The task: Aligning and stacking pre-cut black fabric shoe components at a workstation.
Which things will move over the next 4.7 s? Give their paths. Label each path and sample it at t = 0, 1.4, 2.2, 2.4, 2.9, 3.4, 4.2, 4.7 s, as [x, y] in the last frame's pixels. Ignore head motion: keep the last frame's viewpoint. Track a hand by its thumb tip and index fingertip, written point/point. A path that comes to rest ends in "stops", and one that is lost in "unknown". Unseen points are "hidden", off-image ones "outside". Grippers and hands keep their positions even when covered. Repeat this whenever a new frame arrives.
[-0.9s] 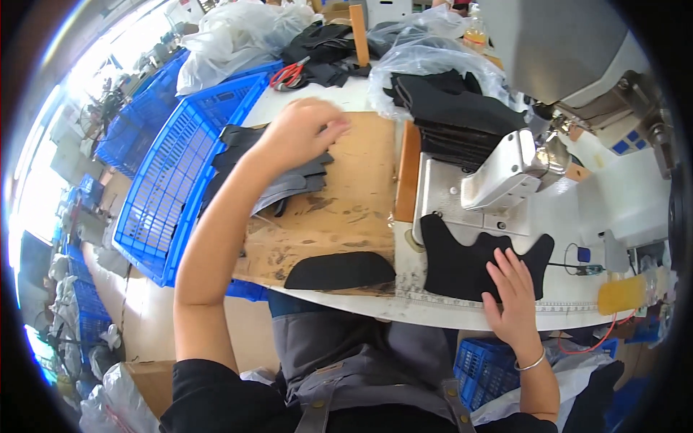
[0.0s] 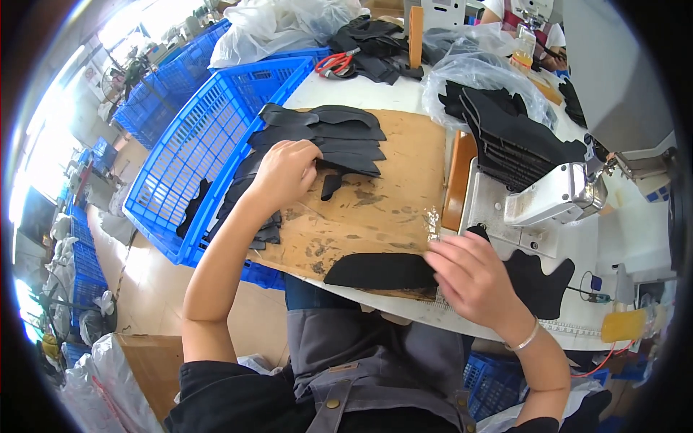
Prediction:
small black fabric reinforcement piece: [325, 170] [468, 265] [517, 299] [513, 299] [515, 299] [514, 301] [513, 300] [503, 295]
left hand: [310, 168]/[316, 159] [428, 254]/[435, 247] [505, 304]/[518, 284] [493, 302]/[512, 268] [505, 300]/[500, 284] [503, 309]/[498, 286] [503, 310]/[503, 286] [490, 297]/[481, 282]
right hand: [443, 278]/[433, 256] [480, 284]/[488, 277] [532, 312]/[534, 291] [531, 308]/[533, 291] [526, 314]/[533, 288] [521, 316]/[526, 292] [520, 316]/[527, 290] [514, 319]/[527, 286]

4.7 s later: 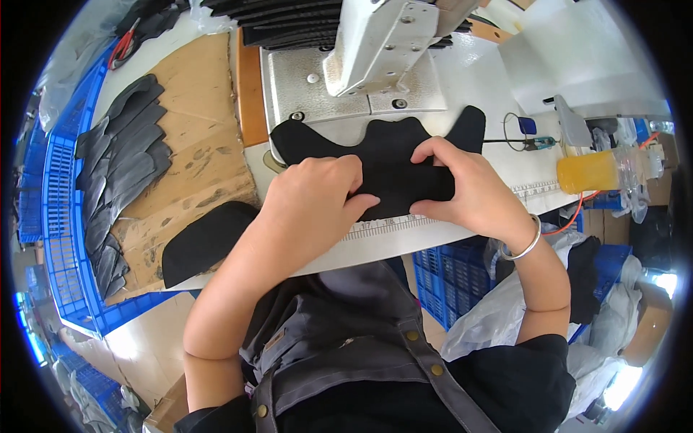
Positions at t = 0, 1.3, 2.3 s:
small black fabric reinforcement piece: [388, 188] [407, 188] [403, 182]
left hand: [368, 200]/[344, 187] [416, 253]/[412, 180] [421, 248]/[410, 179]
right hand: [421, 213]/[420, 163] [446, 184]/[446, 160] [416, 229]/[418, 162]

